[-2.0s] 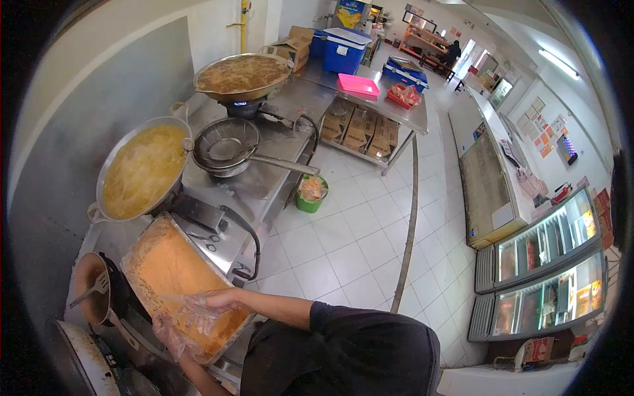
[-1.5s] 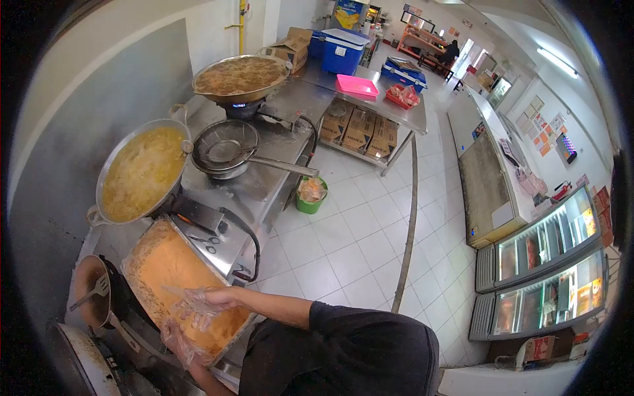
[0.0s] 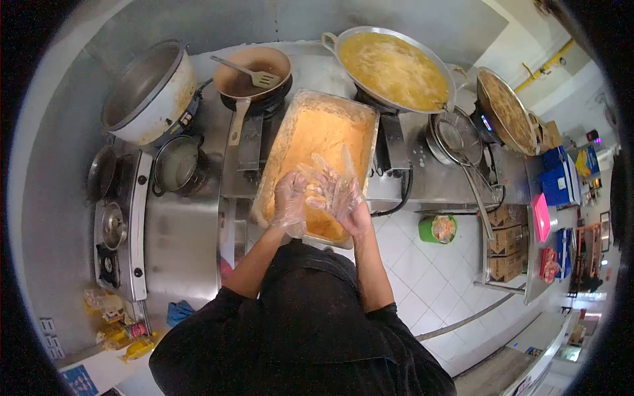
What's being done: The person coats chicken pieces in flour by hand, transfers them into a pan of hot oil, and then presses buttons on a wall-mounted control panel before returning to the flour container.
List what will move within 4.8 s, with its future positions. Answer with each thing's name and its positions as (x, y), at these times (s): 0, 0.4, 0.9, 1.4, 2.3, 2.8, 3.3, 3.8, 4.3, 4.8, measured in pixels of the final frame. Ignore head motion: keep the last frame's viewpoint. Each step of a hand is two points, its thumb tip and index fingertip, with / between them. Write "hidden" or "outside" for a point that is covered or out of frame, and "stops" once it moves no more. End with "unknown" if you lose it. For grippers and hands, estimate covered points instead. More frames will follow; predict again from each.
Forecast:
left hand: (306, 180)/(305, 181) (313, 184)/(313, 184) (308, 172)/(306, 174) (300, 177)/(286, 162) (317, 212)/(319, 185) (321, 223)/(333, 205) (321, 222)/(330, 207) (322, 222)/(331, 204) (324, 225)/(335, 207) (327, 224)/(335, 206)
right hand: (358, 177)/(327, 169) (350, 176)/(322, 169) (365, 180)/(340, 173) (374, 207)/(374, 205) (326, 172)/(323, 180) (328, 176)/(327, 179) (329, 183)/(329, 181) (331, 183)/(330, 185) (324, 182)/(324, 184) (322, 168)/(321, 170)

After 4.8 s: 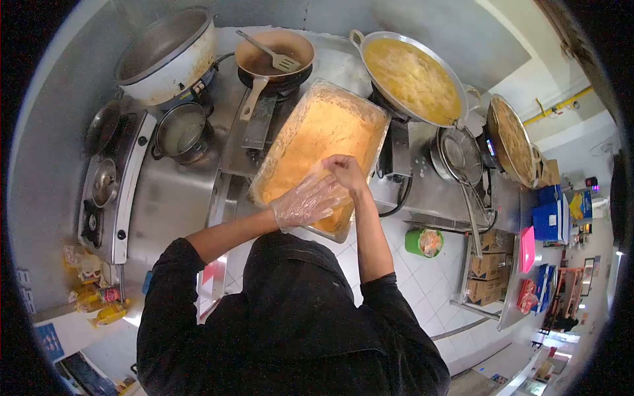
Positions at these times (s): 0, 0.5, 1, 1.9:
rectangular container of orange flour: (322, 156) (322, 156) (322, 156) (305, 190)
left hand: (327, 213)/(337, 196) (315, 212)/(324, 190) (251, 211)/(249, 200) (264, 257)/(263, 258)
right hand: (329, 158)/(328, 160) (343, 164)/(338, 171) (347, 160)/(361, 160) (361, 195)/(359, 203)

